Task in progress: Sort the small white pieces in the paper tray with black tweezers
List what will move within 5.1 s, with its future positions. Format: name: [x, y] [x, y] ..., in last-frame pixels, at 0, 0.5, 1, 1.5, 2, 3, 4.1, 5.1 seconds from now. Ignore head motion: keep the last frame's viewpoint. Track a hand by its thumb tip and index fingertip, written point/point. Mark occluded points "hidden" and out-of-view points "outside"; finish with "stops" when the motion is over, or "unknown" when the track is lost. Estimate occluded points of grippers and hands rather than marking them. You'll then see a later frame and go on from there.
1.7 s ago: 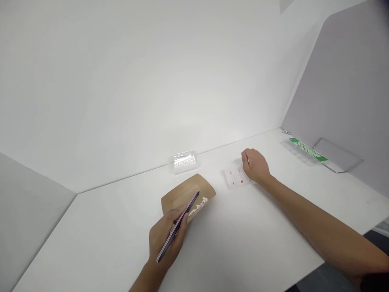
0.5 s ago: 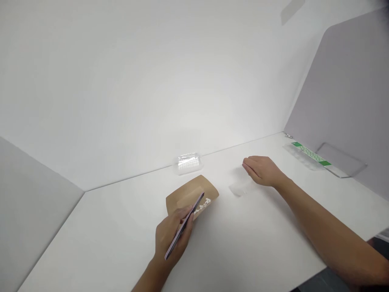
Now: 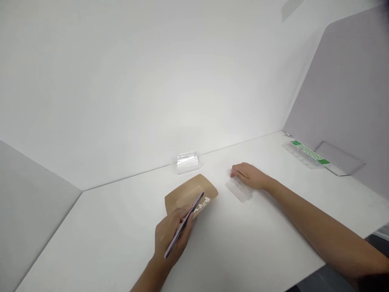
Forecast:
black and pink tweezers (flat file-like tool): [184, 225] [184, 222] [191, 223] [193, 226] [189, 223] [187, 223] [191, 224] [193, 236]
brown paper tray: [190, 198] [190, 198] [192, 199] [203, 208] stops
translucent lidded compartment box: [241, 186] [242, 195] stops
left hand: [191, 217]/[194, 209] [190, 216]/[193, 207] [195, 219]/[200, 213] [198, 222]/[203, 219] [196, 217]/[197, 209] [193, 217]/[194, 210] [195, 221]/[196, 215] [198, 229]/[201, 225]
right hand: [234, 170]/[234, 178] [232, 171]/[235, 176] [230, 176]/[238, 182] [225, 181]/[229, 186] [212, 203]/[217, 211] [206, 203]/[213, 213] [208, 203]/[216, 214] [240, 161]/[246, 168]

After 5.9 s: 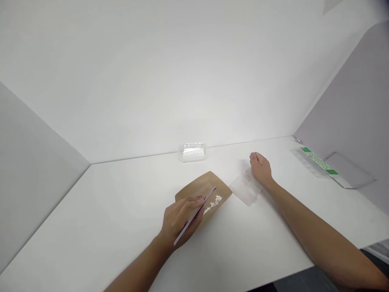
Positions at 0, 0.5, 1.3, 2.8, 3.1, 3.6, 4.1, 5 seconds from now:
right hand: [255, 153]/[257, 163] [253, 154]/[258, 163] [245, 158]/[251, 166] [229, 176]/[234, 183] [226, 177]/[227, 182] [229, 175]/[222, 176] [232, 171]/[224, 171] [217, 195]/[214, 194]

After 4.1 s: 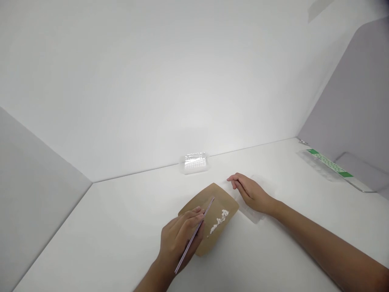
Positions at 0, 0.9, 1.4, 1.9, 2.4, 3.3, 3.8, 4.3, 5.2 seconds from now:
black and pink tweezers (flat file-like tool): [195, 234] [199, 231] [196, 242] [197, 242] [196, 237] [197, 233] [195, 237] [192, 232] [193, 224]
left hand: [199, 224]/[205, 220] [199, 230]/[208, 219] [207, 233]/[214, 225] [208, 233]/[216, 225] [209, 230]/[215, 223] [208, 228]/[214, 220] [209, 228]/[215, 221] [207, 224]/[210, 216] [203, 219]/[204, 213]
right hand: [237, 183]/[229, 183] [223, 211]/[220, 211] [221, 214]/[218, 212] [220, 220]/[216, 216] [218, 217]/[216, 214] [222, 214]/[220, 211] [219, 217]/[218, 216] [216, 214]/[213, 214] [215, 211]/[213, 212]

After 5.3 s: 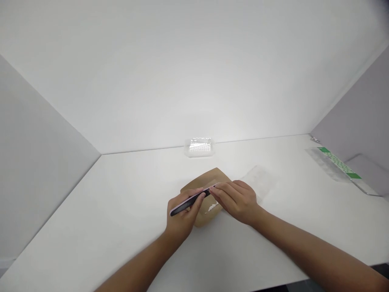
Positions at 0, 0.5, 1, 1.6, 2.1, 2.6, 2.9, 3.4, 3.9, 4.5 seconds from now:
black and pink tweezers (flat file-like tool): [193, 200] [192, 197] [194, 199] [196, 201] [198, 202] [197, 202] [195, 202] [196, 202] [195, 202] [219, 158]
left hand: [203, 195]/[204, 191] [202, 193]/[201, 191] [202, 193]/[203, 190] [203, 198]/[205, 192] [204, 200]/[207, 193] [203, 201]/[206, 192] [202, 199]/[205, 191] [202, 199]/[205, 190] [202, 198]/[204, 191] [192, 187]/[191, 184]
right hand: [215, 191]/[213, 191] [215, 193]/[218, 198] [215, 190]/[220, 196] [220, 185]/[223, 190] [222, 185]/[226, 191] [222, 183]/[227, 190] [222, 182]/[224, 186] [222, 183]/[220, 181] [223, 185]/[217, 182] [240, 160]/[236, 156]

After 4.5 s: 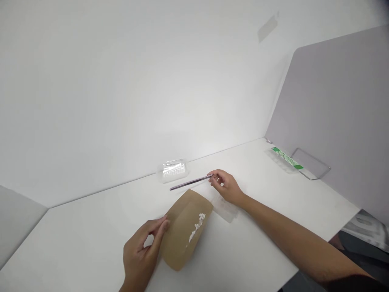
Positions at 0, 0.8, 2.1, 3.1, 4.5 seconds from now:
black and pink tweezers (flat file-like tool): [192, 182] [200, 177] [199, 180] [204, 196] [192, 196]
brown paper tray: [185, 228] [185, 228] [187, 222] [185, 219] [186, 233]
left hand: [165, 225]/[165, 220] [174, 234]/[160, 205] [178, 240]/[178, 218] [189, 248]/[167, 207] [157, 218]/[161, 219]
right hand: [212, 179]/[208, 176] [217, 172]/[214, 169] [217, 174]/[213, 171] [217, 179]/[211, 177] [215, 188]/[209, 189]

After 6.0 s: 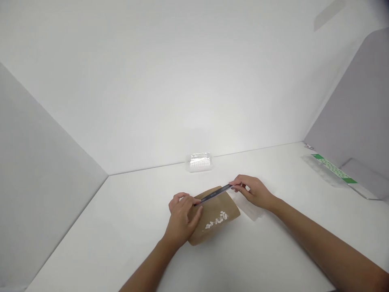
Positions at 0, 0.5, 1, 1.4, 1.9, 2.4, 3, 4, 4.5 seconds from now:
left hand: [199, 209]/[200, 204] [195, 206]/[198, 203] [195, 206]/[197, 204] [200, 209]/[203, 206] [202, 211]/[206, 207] stops
right hand: [236, 186]/[230, 186] [236, 188]/[233, 178] [237, 193]/[233, 190] [237, 189]/[238, 190] [237, 186]/[239, 189] [235, 188]/[238, 193] [233, 191]/[237, 195] [236, 185]/[240, 189] [233, 190]/[236, 195]

